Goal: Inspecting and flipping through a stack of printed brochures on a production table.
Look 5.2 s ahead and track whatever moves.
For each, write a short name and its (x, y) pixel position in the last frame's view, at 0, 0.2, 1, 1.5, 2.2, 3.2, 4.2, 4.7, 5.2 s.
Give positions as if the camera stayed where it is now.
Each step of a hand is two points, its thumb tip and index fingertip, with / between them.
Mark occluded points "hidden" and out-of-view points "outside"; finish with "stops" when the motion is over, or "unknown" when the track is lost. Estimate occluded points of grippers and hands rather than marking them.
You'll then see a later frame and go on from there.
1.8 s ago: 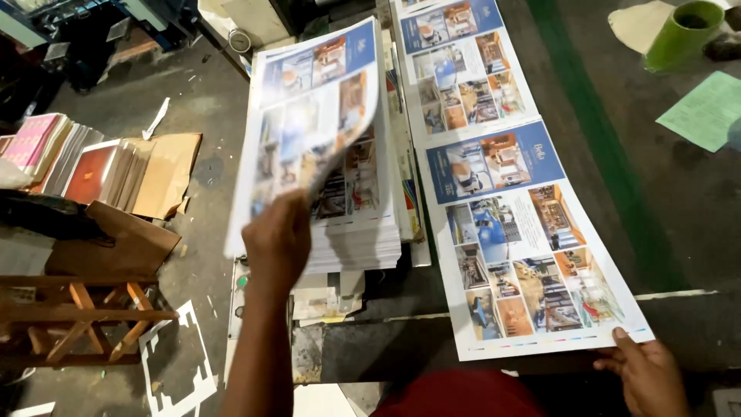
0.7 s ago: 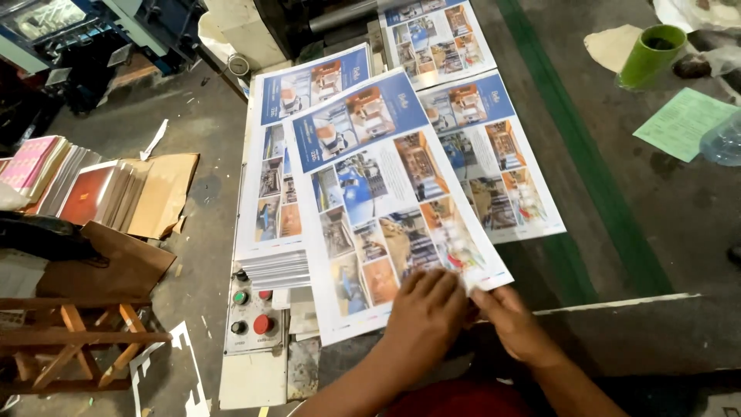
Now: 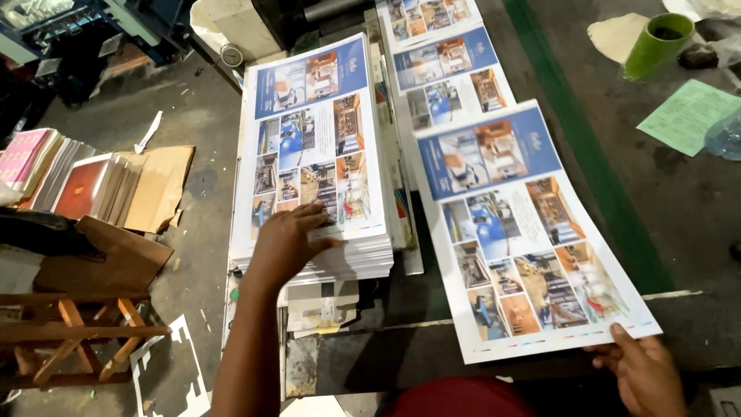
printed brochure sheet: (521, 229) (525, 236) (494, 204) (447, 49) (447, 49) (447, 49) (447, 49) hidden hidden
printed brochure sheet: (310, 139) (311, 124) (322, 159) (385, 203) (514, 238) (495, 204) (471, 98) stops
printed brochure sheet: hidden (349, 198) (349, 198) (349, 198) (349, 198) (329, 153) (476, 229) (524, 235) (489, 217)
printed brochure sheet: hidden hidden hidden hidden hidden (312, 61) (312, 61) (311, 130) (323, 158)
left hand: (335, 240)/(324, 216) (318, 216)/(319, 198) (324, 249)/(324, 240) (459, 315)/(458, 293) (337, 246)/(325, 211) (331, 251)/(332, 240) (351, 247)/(336, 217) (308, 210)/(308, 197) (336, 244)/(334, 234)
right hand: (615, 328)/(607, 317) (615, 334)/(607, 327) (568, 280)/(560, 273) (484, 307)/(472, 286) (611, 318)/(602, 309) (562, 285)/(557, 277) (584, 313)/(573, 301) (610, 343)/(604, 328) (577, 322)/(572, 310)

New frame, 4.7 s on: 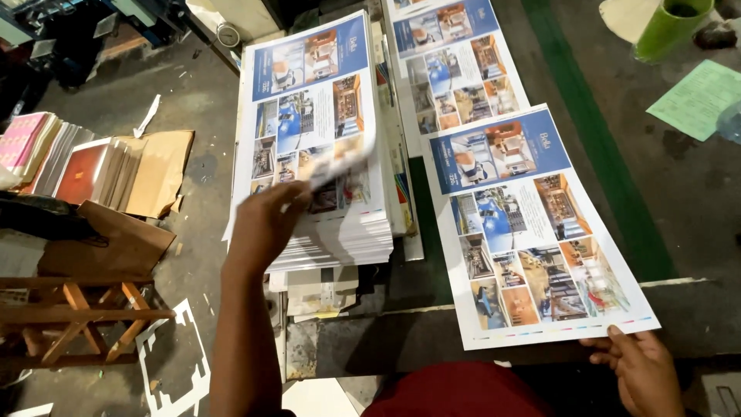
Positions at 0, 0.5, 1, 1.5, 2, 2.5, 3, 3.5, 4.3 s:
printed brochure sheet: (527, 222) (490, 203) (457, 59) stops
printed brochure sheet: (307, 116) (318, 145) (332, 173) (431, 181) (529, 223) (508, 227) (492, 184) (478, 57) (478, 57)
printed brochure sheet: (345, 191) (345, 191) (345, 191) (345, 191) (345, 191) (306, 126) (300, 117) (387, 184) (521, 228)
left hand: (307, 198)/(306, 186) (335, 233)/(333, 223) (371, 259)/(371, 248) (441, 292)/(440, 273) (345, 232)/(336, 199) (333, 228)/(325, 206) (298, 192)/(296, 188) (455, 298)/(460, 276) (342, 231)/(332, 197)
right hand: (613, 330)/(607, 315) (579, 310)/(574, 298) (553, 293)/(552, 274) (525, 275)/(512, 265) (622, 318)/(612, 306) (598, 326)/(589, 316) (574, 269)/(567, 258) (495, 288)/(483, 264) (617, 322)/(610, 312)

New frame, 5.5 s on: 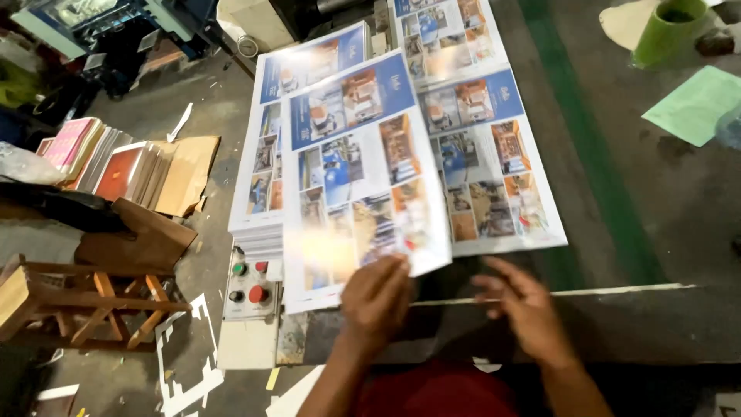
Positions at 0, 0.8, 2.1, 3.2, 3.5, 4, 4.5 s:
printed brochure sheet: (359, 180) (498, 225) (473, 174) (418, 42) stops
printed brochure sheet: (272, 127) (272, 127) (256, 142) (433, 171) (484, 185) (444, 183) outside
printed brochure sheet: hidden hidden hidden (291, 124) (291, 124) (290, 123) (302, 142)
left hand: (407, 278)/(405, 264) (406, 249)/(372, 229) (348, 224)/(340, 208) (368, 230)/(349, 204) (360, 227)/(337, 195) (327, 204)/(327, 199) (359, 225)/(357, 216)
right hand: (495, 283)/(487, 263) (577, 251)/(570, 235) (548, 243)/(541, 238) (577, 262)/(565, 259) (606, 285)/(597, 278) (573, 295)/(562, 290) (552, 257)/(556, 243)

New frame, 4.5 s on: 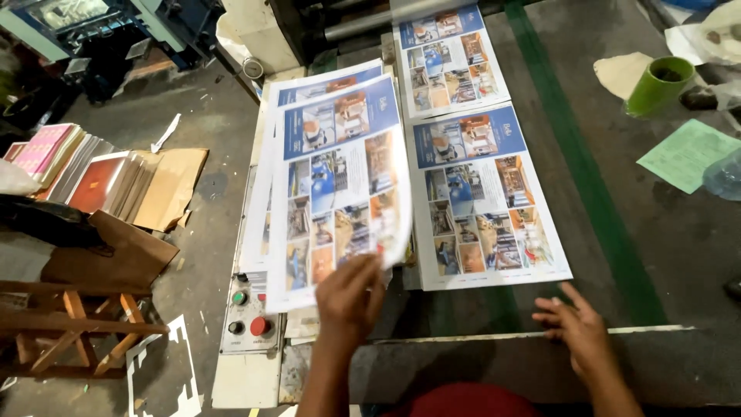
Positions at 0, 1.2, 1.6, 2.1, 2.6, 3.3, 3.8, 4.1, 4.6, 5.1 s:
printed brochure sheet: (338, 188) (528, 247) (496, 237) (461, 103) stops
printed brochure sheet: (318, 86) (329, 151) (333, 169) (342, 175) (420, 212) (521, 250) (502, 250) (489, 225) (457, 94) (457, 94)
printed brochure sheet: hidden hidden (326, 79) (326, 79) (326, 79) (326, 79) (324, 163) (338, 173) (373, 207) (451, 231)
left hand: (380, 267)/(378, 258) (338, 249)/(337, 230) (352, 259)/(350, 255) (363, 267)/(360, 258) (498, 327)/(491, 305) (355, 257)/(345, 234) (337, 247)/(335, 243) (354, 257)/(353, 250) (427, 295)/(423, 283) (390, 271)/(390, 258)
right hand: (559, 301)/(561, 286) (618, 357)/(606, 348) (593, 348)/(580, 342) (564, 311)/(567, 297) (505, 304)/(490, 301) (603, 347)/(591, 341) (580, 352)/(569, 347) (553, 316)/(544, 312) (513, 320)/(502, 302) (559, 308)/(547, 300)

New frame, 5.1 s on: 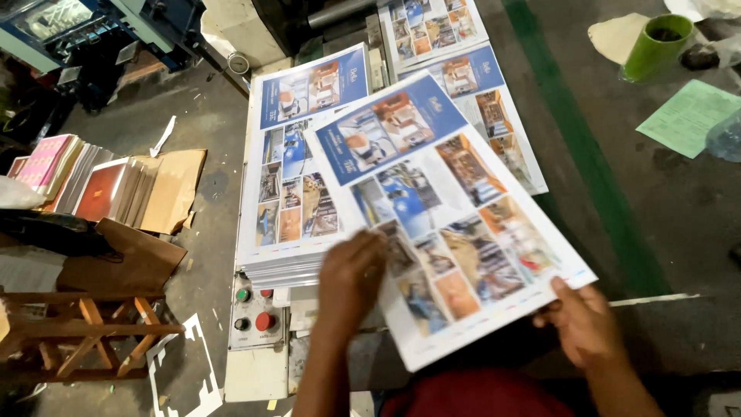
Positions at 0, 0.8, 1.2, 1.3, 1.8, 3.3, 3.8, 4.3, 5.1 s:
printed brochure sheet: (440, 214) (498, 231) (483, 207) (480, 199) (416, 58) (416, 58) (416, 58) (416, 58) hidden
printed brochure sheet: (295, 151) (302, 159) (327, 175) (328, 178) (404, 196) (489, 218) (423, 40) stops
printed brochure sheet: hidden hidden (302, 78) (302, 78) (302, 78) (302, 154) (283, 148) (389, 194) (503, 224)
printed brochure sheet: hidden hidden hidden hidden hidden hidden (331, 187) (331, 187) (313, 146)
left hand: (384, 259)/(383, 246) (323, 232)/(324, 229) (368, 263)/(364, 256) (367, 264)/(364, 257) (480, 299)/(475, 283) (340, 244)/(336, 237) (292, 219)/(290, 216) (479, 305)/(469, 285) (344, 244)/(340, 229)
right hand: (559, 281)/(547, 275) (603, 322)/(593, 318) (568, 288)/(561, 281) (559, 275)/(551, 270) (504, 304)/(493, 288) (570, 312)/(561, 304) (543, 300)/(536, 287) (488, 284)/(475, 271) (604, 321)/(596, 316)

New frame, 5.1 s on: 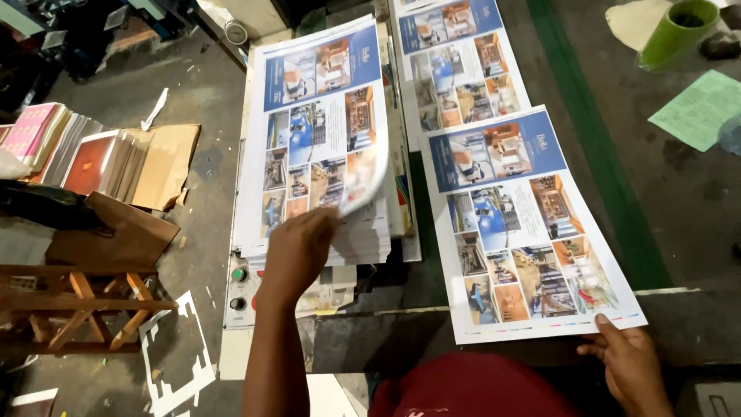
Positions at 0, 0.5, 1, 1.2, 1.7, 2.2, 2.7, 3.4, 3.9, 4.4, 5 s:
printed brochure sheet: (519, 222) (500, 207) (460, 74) (460, 74) (460, 74) (460, 74) (460, 74) (460, 74) (460, 74) (460, 74) hidden
printed brochure sheet: (318, 127) (331, 150) (355, 176) (414, 192) (490, 216) (511, 228) (498, 223) (499, 147) stops
printed brochure sheet: hidden (303, 144) (303, 144) (303, 144) (303, 144) (303, 144) (310, 159) (306, 135) (281, 121) (420, 191) (498, 208)
printed brochure sheet: hidden hidden hidden hidden hidden hidden hidden (350, 211) (350, 211) (350, 211) (315, 153)
left hand: (345, 233)/(342, 217) (348, 234)/(344, 229) (404, 267)/(397, 255) (479, 298)/(475, 281) (368, 254)/(340, 226) (348, 234)/(337, 215) (345, 245)/(339, 241) (323, 221)/(319, 219) (256, 196)/(258, 202) (481, 305)/(479, 280) (347, 246)/(347, 236)
right hand: (601, 318)/(593, 312) (562, 297)/(557, 289) (528, 293)/(522, 275) (495, 298)/(480, 283) (591, 304)/(580, 296) (592, 323)/(581, 313) (567, 308)/(558, 300) (547, 295)/(537, 280) (518, 286)/(509, 271) (524, 266)/(509, 262) (577, 297)/(569, 290)

